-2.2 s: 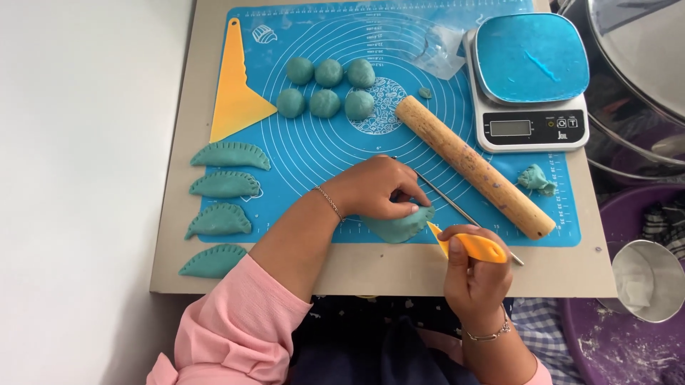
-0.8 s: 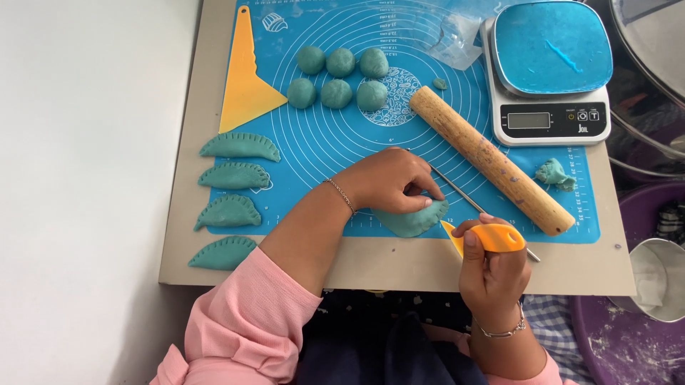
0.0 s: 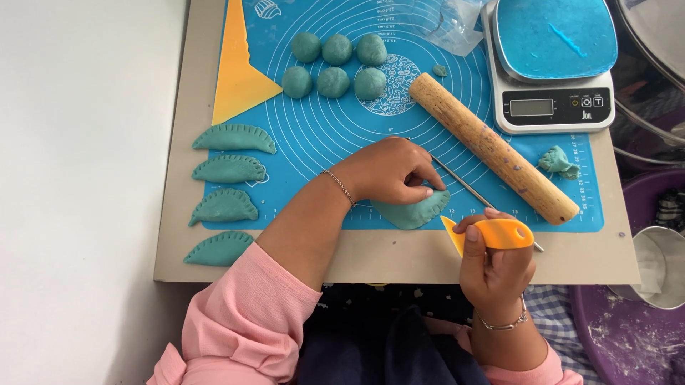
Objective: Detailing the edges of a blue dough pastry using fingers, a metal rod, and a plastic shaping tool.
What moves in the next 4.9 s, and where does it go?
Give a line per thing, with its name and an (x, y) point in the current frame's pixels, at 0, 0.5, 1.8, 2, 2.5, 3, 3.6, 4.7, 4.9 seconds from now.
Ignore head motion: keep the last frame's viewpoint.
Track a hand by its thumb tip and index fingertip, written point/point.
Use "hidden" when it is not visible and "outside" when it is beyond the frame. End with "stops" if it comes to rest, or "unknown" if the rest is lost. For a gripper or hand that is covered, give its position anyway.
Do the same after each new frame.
yellow plastic shaping tool with a narrow blade: (488, 234) (482, 229) (487, 236) (479, 233) (487, 242) (472, 239) (481, 243) (490, 247) (473, 249)
left hand: (430, 189)/(444, 185) (430, 190)/(445, 185) (430, 190)/(443, 182) (430, 191)/(442, 182) (432, 190)/(442, 183) (430, 188)/(443, 182) (425, 193)/(432, 178) (415, 196)/(427, 177) (420, 201)/(435, 176)
right hand: (475, 231)/(491, 223) (469, 225)/(486, 214) (471, 234)/(486, 222) (464, 229)/(481, 217) (471, 234)/(484, 219) (457, 233)/(471, 221) (467, 237)/(482, 223) (476, 237)/(485, 225) (457, 241)/(469, 236)

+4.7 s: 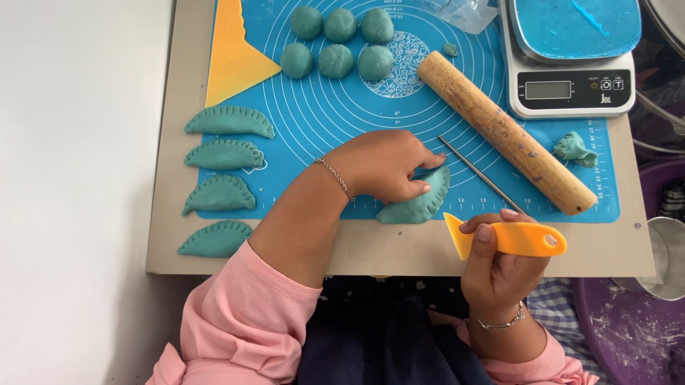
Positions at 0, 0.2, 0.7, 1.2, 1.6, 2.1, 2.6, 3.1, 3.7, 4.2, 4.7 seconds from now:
yellow plastic shaping tool with a narrow blade: (505, 238) (487, 240) (469, 228) (507, 255) (481, 240) (476, 235) (467, 236) (487, 248) (467, 237) (471, 252) (469, 244)
left hand: (426, 183)/(437, 164) (429, 190)/(445, 163) (428, 189)/(445, 164) (429, 189)/(446, 166) (430, 188)/(445, 164) (426, 193)/(437, 172) (424, 194)/(437, 172) (422, 190)/(444, 148) (419, 192)/(447, 147) (412, 209)/(447, 147) (414, 210)/(448, 146)
right hand: (491, 227)/(501, 215) (470, 231)/(484, 226) (450, 227)/(463, 218) (491, 244)/(502, 230) (470, 236)/(474, 221) (464, 230)/(465, 222) (452, 230)/(464, 224) (474, 237)/(476, 226) (452, 231)/(454, 219) (462, 248)/(461, 226) (455, 236)/(449, 223)

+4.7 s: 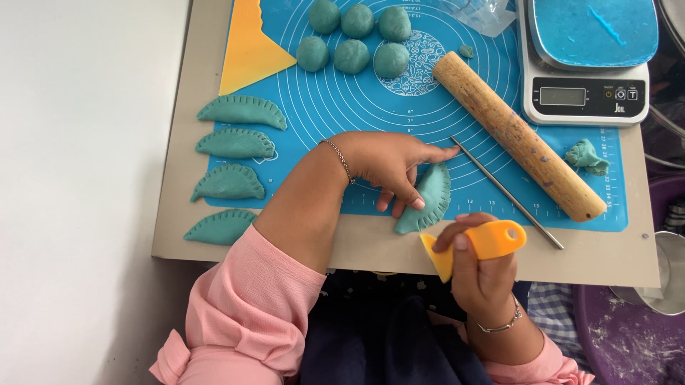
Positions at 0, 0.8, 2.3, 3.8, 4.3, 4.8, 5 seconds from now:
yellow plastic shaping tool with a narrow blade: (475, 245) (475, 255) (466, 249) (491, 263) (465, 255) stops
right hand: (461, 237)/(457, 223) (461, 250)/(468, 240) (451, 244)/(455, 235) (490, 263)/(483, 245) (454, 251)/(455, 240) (449, 252)/(451, 244) (450, 250)/(458, 242)

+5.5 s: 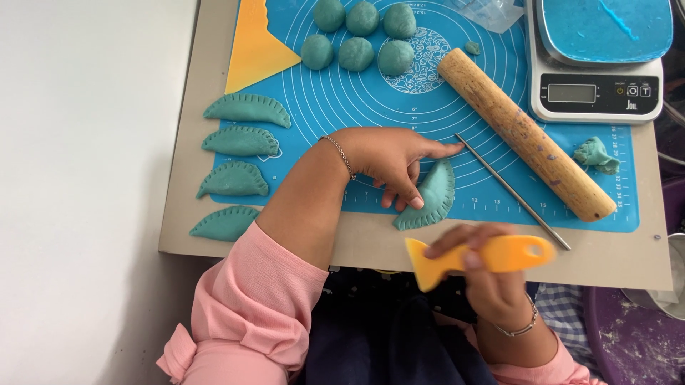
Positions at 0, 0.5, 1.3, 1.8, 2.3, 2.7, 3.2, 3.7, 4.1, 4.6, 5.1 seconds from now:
yellow plastic shaping tool with a narrow blade: (481, 257) (603, 271) (603, 275) (608, 284) (600, 253) (542, 258) (507, 251) (524, 254) (514, 249) (624, 255) outside
blue crescent dough pastry: (432, 198) (434, 200) (452, 232) (476, 208) (467, 197) stops
left hand: (420, 209)/(463, 146) (459, 190)/(427, 162) (439, 243)/(457, 223) (458, 203)/(492, 209) (479, 200)/(424, 185) (475, 203)/(435, 183) (473, 195)/(450, 164) (474, 191)/(475, 154) (475, 192)/(478, 157) (467, 192)/(486, 166) (471, 198)/(431, 188)
right hand: (468, 252)/(467, 246) (611, 263)/(609, 254) (614, 266)/(609, 256) (622, 277)/(618, 265) (608, 255)/(612, 234) (541, 258)/(534, 233) (493, 251)/(501, 225) (515, 250)/(513, 229) (503, 244)/(502, 226) (640, 285)/(619, 248) outside

